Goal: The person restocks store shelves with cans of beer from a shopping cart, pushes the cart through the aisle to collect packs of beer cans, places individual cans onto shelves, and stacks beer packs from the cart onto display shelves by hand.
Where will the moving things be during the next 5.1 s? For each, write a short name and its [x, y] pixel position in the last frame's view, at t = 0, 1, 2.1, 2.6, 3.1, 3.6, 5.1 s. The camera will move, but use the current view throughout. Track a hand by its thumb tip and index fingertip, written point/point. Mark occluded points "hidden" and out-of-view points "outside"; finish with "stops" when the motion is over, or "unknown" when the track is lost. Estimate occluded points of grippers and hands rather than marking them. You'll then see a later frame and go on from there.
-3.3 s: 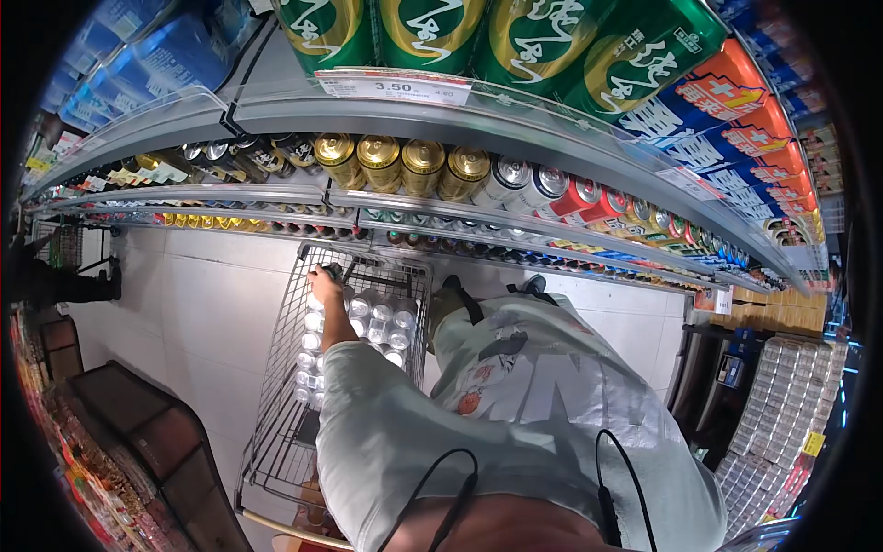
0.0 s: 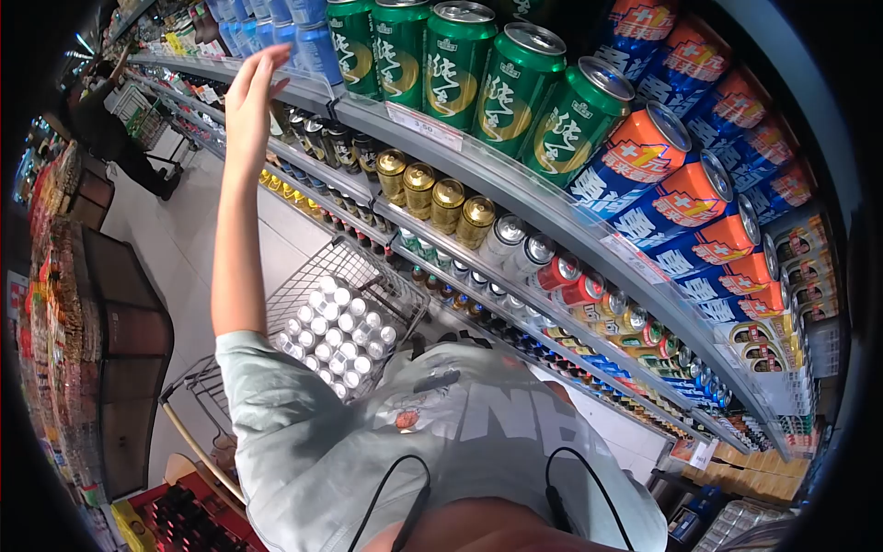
wire shopping cart: [310, 345] [313, 376] [304, 370] [310, 383] [327, 412] [335, 459] [447, 532]
six-pack of silver beer cans: [373, 335] [372, 341] [365, 331] [374, 356] [398, 404] [416, 471] [498, 536]
six-pack of silver beer cans: [333, 297] [326, 329] [314, 304] [328, 323] [361, 367] [397, 448] [518, 532]
six-pack of silver beer cans: [350, 360] [349, 379] [334, 354] [342, 373] [357, 413] [372, 479] outside
left hand: [266, 65]/[286, 54] [282, 468]/[265, 466] [240, 425]/[238, 427] [239, 429]/[236, 430] [240, 441]/[236, 441] [248, 482]/[242, 478] outside
right hand: [539, 386]/[535, 385] [478, 382]/[476, 382] [412, 289]/[419, 290] [429, 325]/[437, 326] [460, 393]/[465, 393] [479, 475]/[481, 478] [536, 538]/[535, 538]

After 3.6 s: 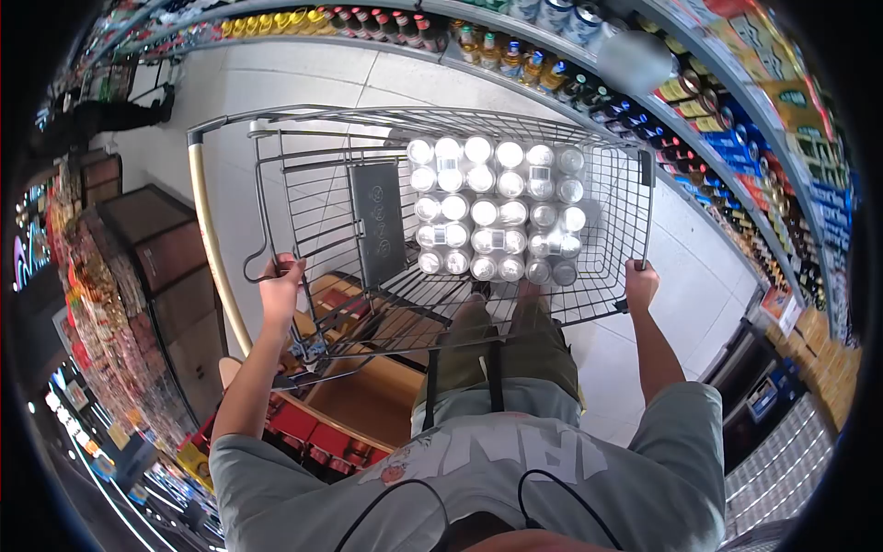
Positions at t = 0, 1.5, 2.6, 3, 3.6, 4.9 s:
wire shopping cart: [441, 221] [589, 357] [677, 350] [702, 359] [725, 357] [744, 366]
six-pack of silver beer cans: [555, 244] [668, 418] [734, 398] [753, 397] [769, 394] [784, 409]
six-pack of silver beer cans: [539, 172] [659, 325] [717, 319] [734, 325] [749, 327] [763, 337]
six-pack of silver beer cans: [498, 241] [604, 365] [676, 359] [699, 363] [720, 362] [738, 370]
left hand: [302, 262]/[294, 260] [477, 408]/[467, 405] [635, 420]/[625, 418] [684, 418]/[678, 418] [731, 410]/[727, 409] [757, 406]/[754, 407]
right hand: [633, 260]/[633, 268] [673, 390]/[670, 392] [727, 383]/[724, 384] [743, 383]/[740, 385] [757, 383]/[755, 384] [771, 391]/[775, 387]

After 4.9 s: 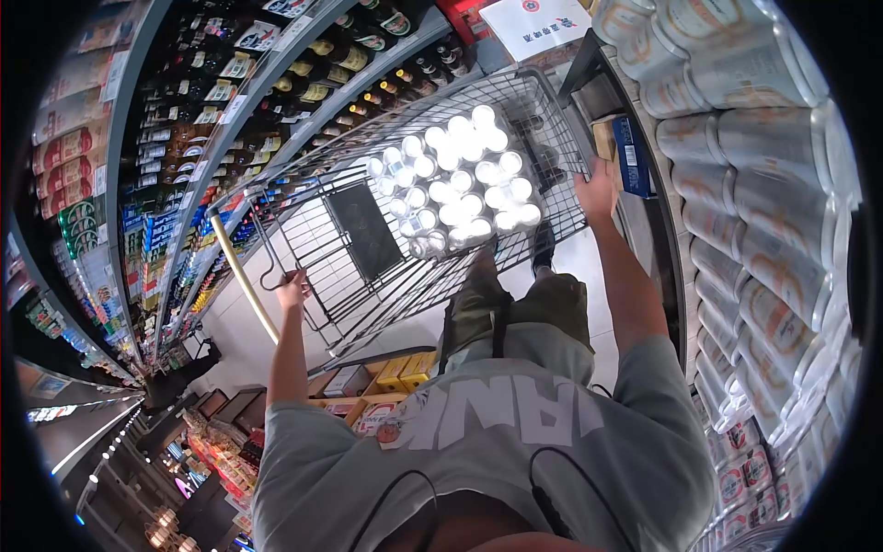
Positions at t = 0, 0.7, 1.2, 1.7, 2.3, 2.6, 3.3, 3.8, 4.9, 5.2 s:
wire shopping cart: [411, 210] [414, 213] [429, 206] [414, 203] [411, 185] stops
six-pack of silver beer cans: [509, 193] [503, 191] [515, 178] [498, 199] [565, 463] [630, 497] [754, 458] [766, 429] [739, 467] [739, 467]
left hand: [303, 269]/[301, 273] [301, 270]/[299, 274] [309, 269]/[306, 271] [299, 268]/[297, 270] [496, 448]/[546, 471] [603, 501]/[624, 503] [754, 460]/[743, 464] [749, 456]/[742, 455] [560, 389]/[566, 382] [561, 398]/[570, 391]
right hand: [581, 174]/[593, 159] [485, 212]/[502, 168] [503, 206]/[519, 153] [494, 234]/[508, 158] [551, 532]/[536, 531] [596, 547]/[610, 551] [723, 519]/[762, 510] [746, 484]/[784, 462] [644, 441]/[646, 432] [686, 431]/[701, 428]

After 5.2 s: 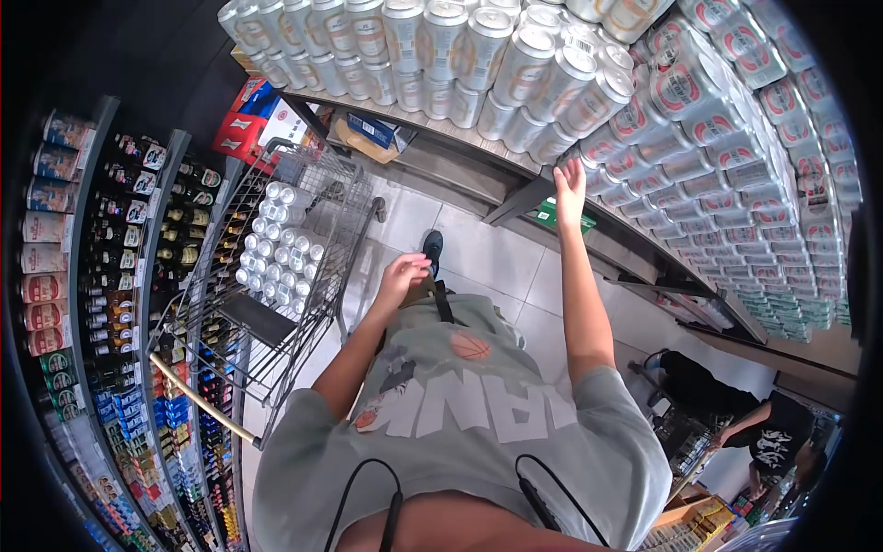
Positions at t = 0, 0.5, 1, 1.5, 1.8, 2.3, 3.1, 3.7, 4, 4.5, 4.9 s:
six-pack of silver beer cans: [593, 91] [572, 78] [571, 75] [570, 75] [570, 79] [568, 81] [569, 72] stops
left hand: [416, 263]/[423, 256] [495, 121]/[482, 89] [503, 127]/[487, 89] [501, 127]/[488, 86] [498, 130]/[487, 88] [490, 131]/[487, 86] [494, 171]/[495, 142] [403, 318]/[396, 312] [397, 318]/[393, 315] [325, 304]/[327, 297] [211, 340]/[193, 332]
right hand: [556, 170]/[576, 160] [544, 136]/[585, 130] [555, 143]/[588, 135] [556, 152]/[585, 134] [561, 156]/[586, 139] [559, 138]/[573, 124] [537, 157]/[578, 132] [453, 279]/[448, 272] [439, 262]/[440, 269] [364, 265]/[360, 266] [288, 260]/[278, 233]

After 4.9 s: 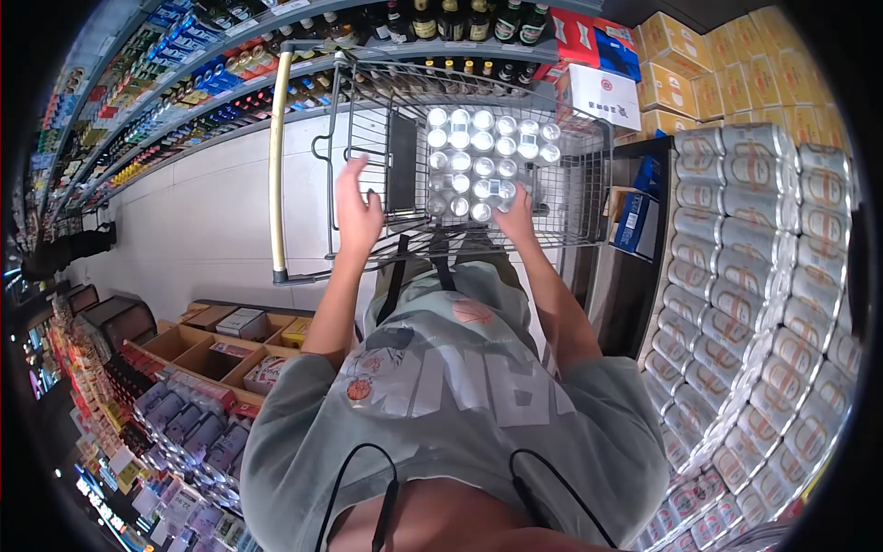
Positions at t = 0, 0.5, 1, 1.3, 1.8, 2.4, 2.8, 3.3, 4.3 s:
six-pack of silver beer cans: [528, 139] [528, 139] [528, 139] [524, 135] [524, 137] [531, 137] [568, 150] [674, 309] [740, 482]
left hand: [372, 195]/[366, 164] [350, 185]/[344, 186] [344, 185]/[341, 185] [347, 186]/[343, 183] [349, 184]/[346, 181] [349, 182]/[346, 180] [361, 199]/[342, 182] [595, 314]/[634, 208] [722, 467]/[779, 447]
right hand: [493, 211]/[517, 185] [478, 192]/[511, 159] [510, 189]/[515, 154] [550, 158]/[524, 119] [546, 147]/[521, 118] [544, 154]/[527, 117] [585, 173]/[573, 118] [681, 390]/[714, 277] [712, 520]/[763, 496]

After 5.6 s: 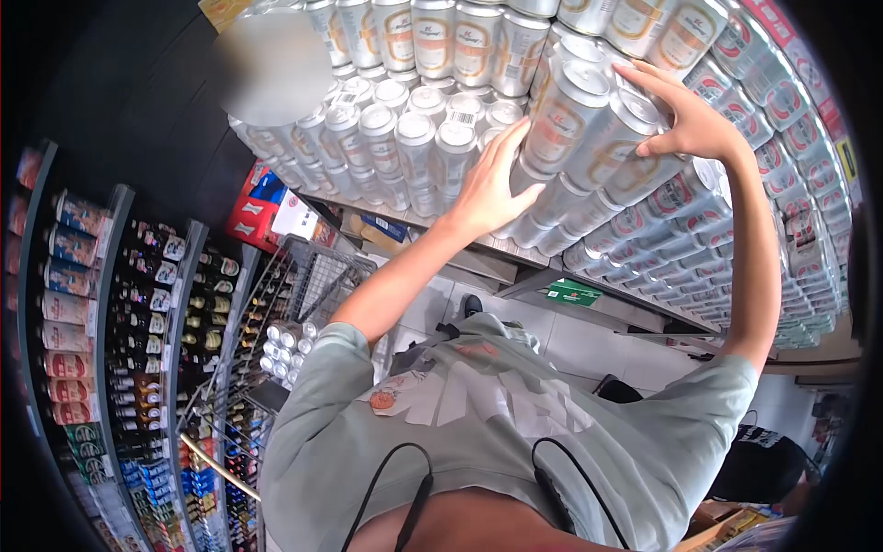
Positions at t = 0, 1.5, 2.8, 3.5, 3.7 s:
six-pack of silver beer cans: hidden [314, 341] [300, 318] [249, 323] [233, 328]
left hand: [538, 191]/[523, 125] [264, 448]/[267, 445] [251, 428]/[249, 424] [265, 401]/[271, 392] [239, 362]/[251, 338]
right hand: [651, 152]/[620, 65] [320, 364]/[308, 329] [303, 333]/[289, 303] [261, 328]/[228, 312] [237, 340]/[194, 345]

